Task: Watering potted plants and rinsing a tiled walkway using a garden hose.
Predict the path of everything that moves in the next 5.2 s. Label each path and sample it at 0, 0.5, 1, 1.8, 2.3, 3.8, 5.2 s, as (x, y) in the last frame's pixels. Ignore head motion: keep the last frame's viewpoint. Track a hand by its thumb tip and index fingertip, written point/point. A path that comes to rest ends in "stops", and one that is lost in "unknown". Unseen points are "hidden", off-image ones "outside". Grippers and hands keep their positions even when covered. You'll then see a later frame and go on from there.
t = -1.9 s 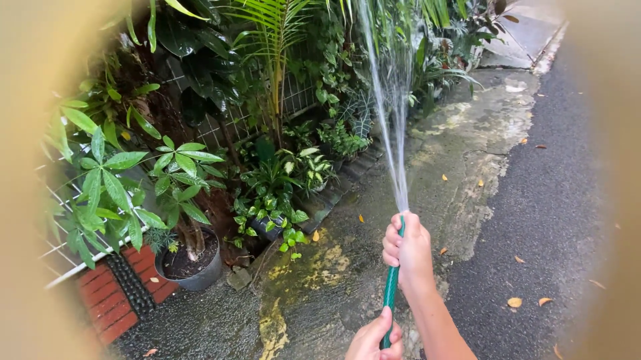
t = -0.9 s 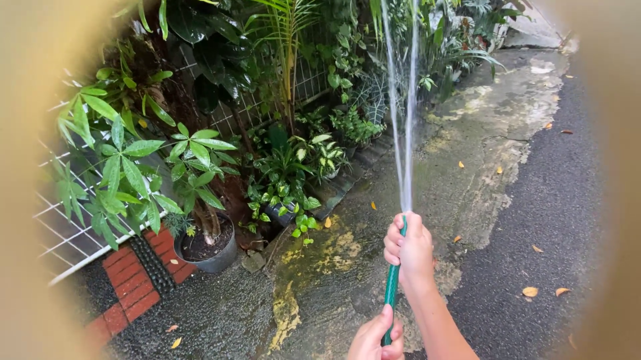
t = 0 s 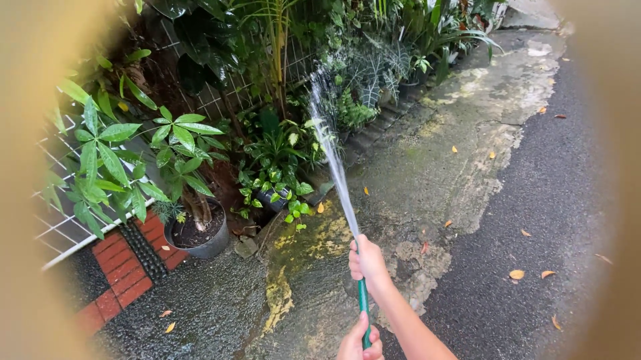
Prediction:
green garden hose: (363, 295) (374, 303) (396, 312) (400, 320) (396, 315) (388, 319) (416, 324)
left hand: (362, 315)/(372, 338) (370, 322)/(378, 347) (393, 330)/(397, 357) (396, 338)/outside (393, 333)/outside (385, 340)/outside (409, 343)/outside
right hand: (358, 237)/(354, 249) (374, 242)/(370, 254) (400, 254)/(395, 264) (409, 263)/(404, 272) (403, 255)/(398, 266) (391, 255)/(390, 265) (428, 266)/(424, 275)

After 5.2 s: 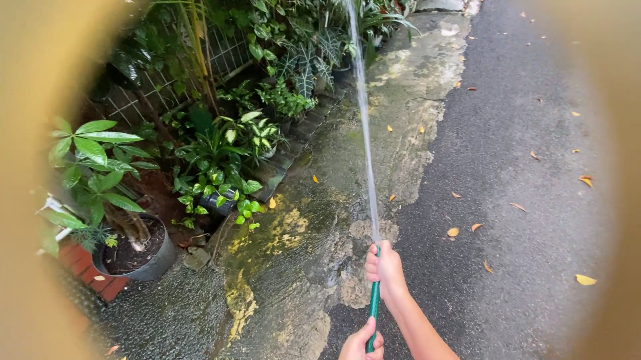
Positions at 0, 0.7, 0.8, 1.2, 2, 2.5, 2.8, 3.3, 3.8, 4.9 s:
green garden hose: (375, 299) (387, 295) (390, 297) (392, 300) (385, 278) (378, 250) (360, 229) (354, 244) (366, 220) (414, 213)
left hand: (371, 317)/(376, 344) (383, 313)/(387, 338) (386, 314)/(388, 339) (387, 316)/(390, 342) (380, 296)/(385, 322) (374, 268)/(382, 299) (355, 249)/(366, 280) (351, 255)/(361, 280) (362, 234)/(369, 263) (408, 228)/(413, 257)
right hand: (378, 243)/(375, 253) (396, 240)/(391, 249) (400, 241)/(395, 251) (401, 247)/(398, 254) (391, 218)/(386, 228) (381, 177)/(377, 189) (362, 150)/(360, 163) (355, 175)/(349, 190) (378, 141)/(371, 155) (442, 140)/(430, 154)

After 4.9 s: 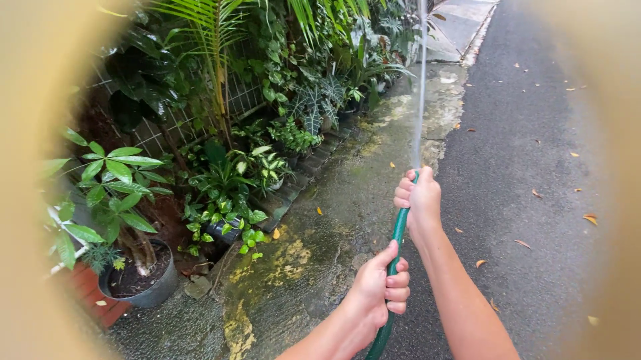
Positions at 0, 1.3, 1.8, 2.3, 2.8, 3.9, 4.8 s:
green garden hose: (400, 229) (399, 226) (390, 221) (372, 218) (356, 217) (321, 218) (331, 199)
left hand: (393, 242)/(398, 268) (392, 239)/(399, 264) (384, 235)/(390, 262) (367, 229)/(375, 256) (350, 228)/(357, 254) (317, 230)/(325, 254) (324, 210)/(330, 236)
right hand: (424, 165)/(413, 177) (417, 162)/(410, 172) (405, 155)/(398, 167) (380, 152)/(376, 165) (363, 152)/(358, 165) (321, 156)/(317, 169) (345, 130)/(338, 144)

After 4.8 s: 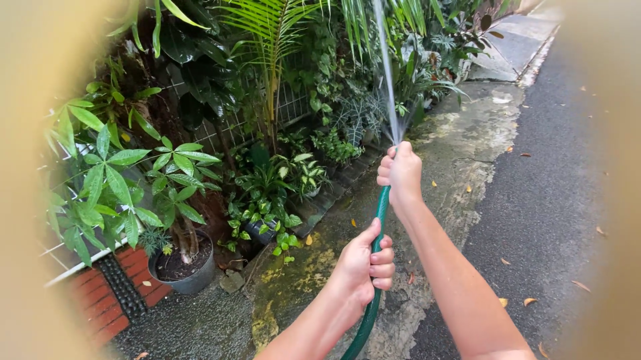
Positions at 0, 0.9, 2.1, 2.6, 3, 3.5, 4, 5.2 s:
green garden hose: (383, 208) (384, 201) (434, 210) (447, 208) (448, 208) (452, 215) (465, 220) (479, 297)
left hand: (376, 218)/(380, 244) (377, 213)/(383, 241) (426, 222)/(431, 251) (440, 220)/(444, 249) (440, 221)/(444, 250) unknown
right hand: (402, 141)/(393, 154) (410, 129)/(399, 143) (471, 142)/(457, 152) (480, 137)/(468, 149) (482, 140)/(471, 152) (486, 152)/(475, 161) (505, 151)/(490, 162) (506, 245)/(498, 253)

